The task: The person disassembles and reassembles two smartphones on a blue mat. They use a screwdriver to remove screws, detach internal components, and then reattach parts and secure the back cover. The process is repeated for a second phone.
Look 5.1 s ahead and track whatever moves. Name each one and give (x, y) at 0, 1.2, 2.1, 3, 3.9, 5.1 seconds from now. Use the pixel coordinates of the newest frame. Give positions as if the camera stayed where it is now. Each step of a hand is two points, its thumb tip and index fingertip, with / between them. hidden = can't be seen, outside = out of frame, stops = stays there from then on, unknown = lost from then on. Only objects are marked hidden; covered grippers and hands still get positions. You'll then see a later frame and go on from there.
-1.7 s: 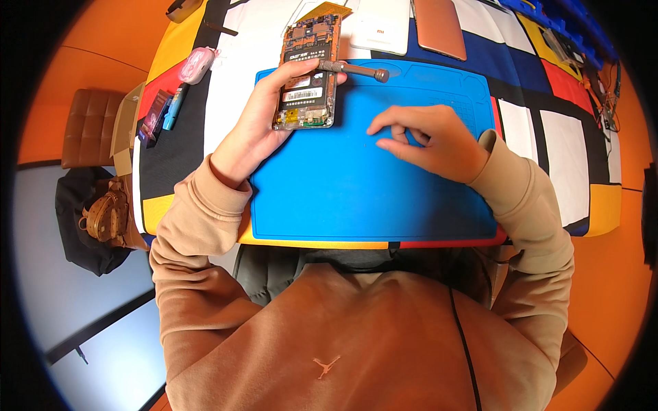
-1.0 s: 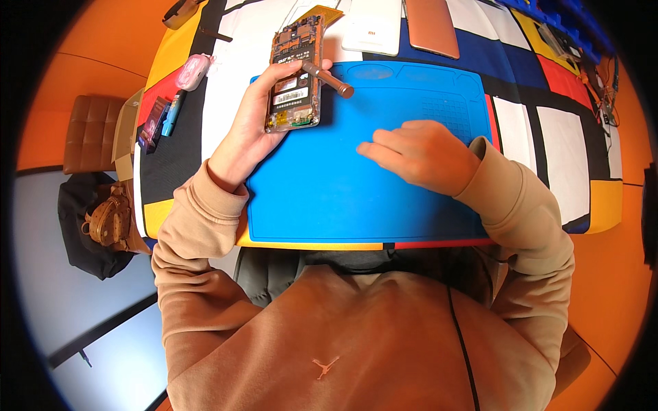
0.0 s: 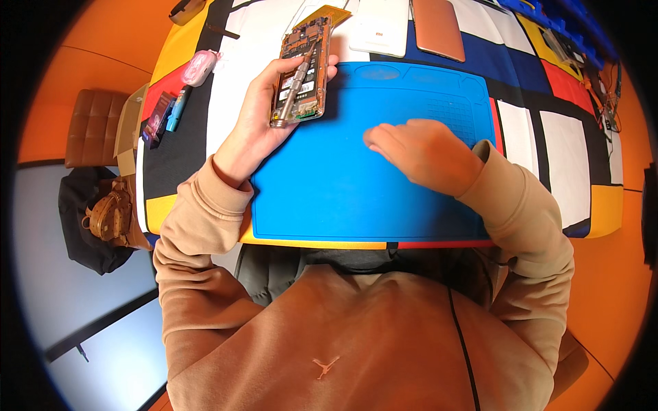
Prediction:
opened smartphone with exposed black battery: (302, 74) (298, 73) (299, 78) (305, 71) (307, 122) (324, 146)
gray metal precision screwdriver: (295, 87) (267, 97) (272, 99) (286, 103) (387, 98) (390, 58)
left hand: (294, 56)/(325, 50) (278, 51)/(314, 61) (286, 62)/(308, 69) (294, 67)/(321, 64) (298, 77)/(324, 86) (332, 124)/(337, 88)
right hand: (384, 151)/(377, 144) (387, 133)/(391, 124) (343, 84)/(349, 76) (336, 122)/(299, 127) (364, 109)/(360, 102) (390, 55)/(375, 56)

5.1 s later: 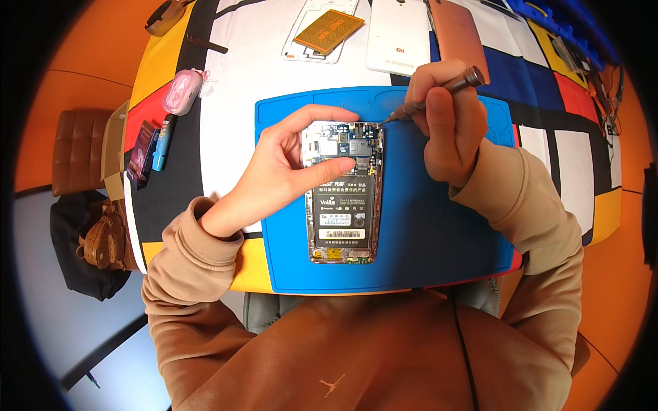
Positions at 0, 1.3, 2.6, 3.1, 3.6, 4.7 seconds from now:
opened smartphone with exposed black battery: (344, 192) (342, 198) (353, 209) stops
gray metal precision screwdriver: (432, 98) (393, 98) (406, 120) (407, 114) (408, 115) (423, 102)
left hand: (353, 166)/(356, 120) (354, 165)/(355, 117) (347, 160)/(358, 122) (342, 155)/(357, 119) (343, 156)/(357, 119) (338, 159)/(346, 128)
right hand: (436, 97)/(410, 90) (372, 109)/(377, 87) (377, 127)/(408, 120) (394, 118)/(424, 115) (397, 114)/(419, 102) (390, 82)/(387, 73)

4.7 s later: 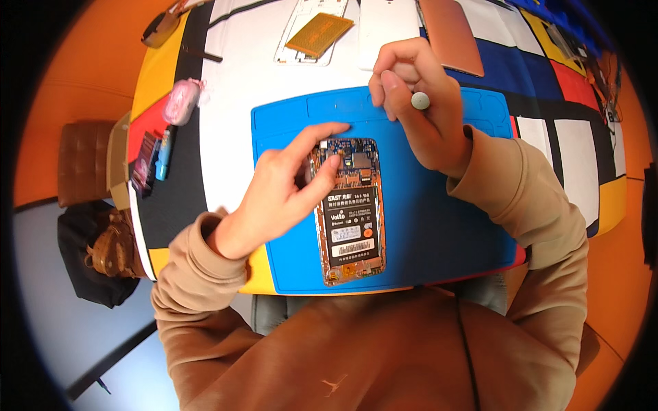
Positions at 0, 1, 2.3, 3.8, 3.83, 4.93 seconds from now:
gray metal precision screwdriver: (413, 99) (419, 69) (432, 66) (406, 57) (407, 58) (442, 59)
left hand: (334, 161)/(341, 129) (365, 129)/(362, 122) (348, 132)/(358, 121) (340, 134)/(361, 113) (339, 134)/(360, 113) (332, 97)/(340, 87)
right hand: (379, 81)/(376, 72) (395, 49)/(380, 63) (402, 43)/(389, 69) (383, 45)/(377, 69) (383, 46)/(377, 69) (411, 34)/(395, 64)

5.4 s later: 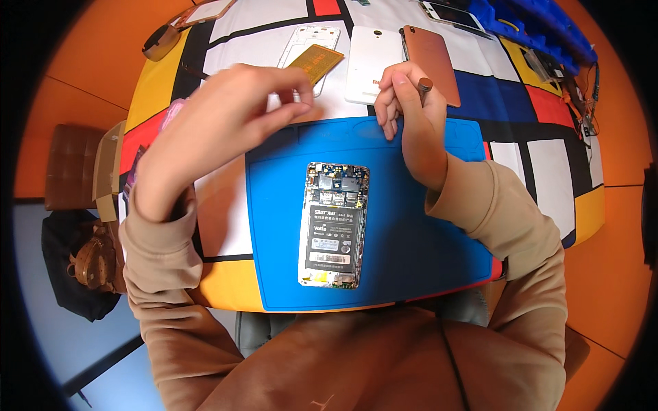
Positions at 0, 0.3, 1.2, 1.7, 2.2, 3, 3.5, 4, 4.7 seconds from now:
opened smartphone with exposed black battery: (334, 225) (334, 225) (360, 226) stops
gray metal precision screwdriver: (422, 91) (422, 92) (397, 130) (378, 137) (377, 139) (339, 134) (357, 135) (352, 129) (353, 132)
left hand: (303, 112)/(301, 104) (288, 224)/(311, 164) (314, 203)/(325, 173) (312, 202)/(326, 181) unknown
right hand: (396, 71)/(380, 87) (401, 81)/(385, 75) (391, 89)/(368, 131) (364, 114)/(363, 147) (370, 115)/(362, 146) (313, 136)/(309, 114) (334, 139)/(325, 123) (343, 133)/(345, 123) (354, 131)/(351, 125)

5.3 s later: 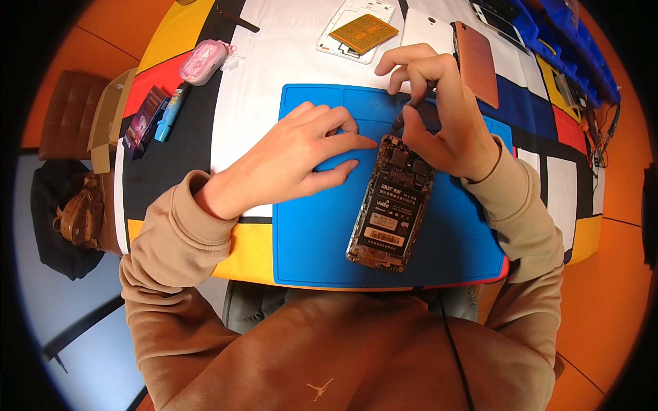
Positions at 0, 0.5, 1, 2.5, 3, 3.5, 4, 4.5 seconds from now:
gray metal precision screwdriver: (410, 105) (415, 104) (445, 105) (455, 113) (457, 118) (446, 132) (446, 135) (446, 129)
left hand: (346, 167)/(365, 149) (347, 167)/(367, 149) (364, 157)/(372, 136) (361, 99)/(366, 91) (360, 104)/(371, 96) (363, 132)/(375, 130) (358, 139)/(371, 142) (357, 139)/(370, 142)
right hand: (405, 107)/(413, 95) (410, 108)/(417, 92) (436, 103)/(461, 81) (461, 83)/(455, 74) (461, 96)/(454, 82) (442, 123)/(445, 103) (437, 127)/(443, 103) (443, 117)/(441, 96)

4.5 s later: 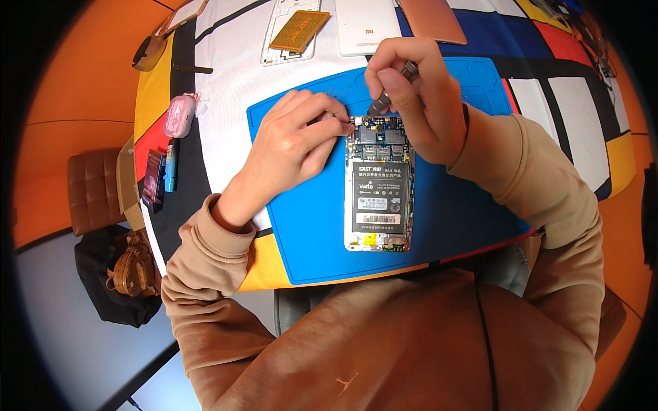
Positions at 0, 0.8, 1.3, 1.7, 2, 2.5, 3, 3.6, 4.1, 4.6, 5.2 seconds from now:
gray metal precision screwdriver: (391, 91) (378, 76) (374, 73) (376, 75) (374, 78) (368, 84) (368, 80) (371, 77) (371, 67) (399, 45) (398, 46)
right hand: (381, 81)/(369, 60) (352, 83)/(351, 65) (353, 88)/(356, 74) (351, 89)/(359, 77) (351, 95)/(361, 84) (354, 96)/(357, 86) (357, 96)/(363, 80) (373, 93)/(359, 79) (367, 89)/(363, 55) (398, 28)/(408, 15) (393, 23)/(399, 18)

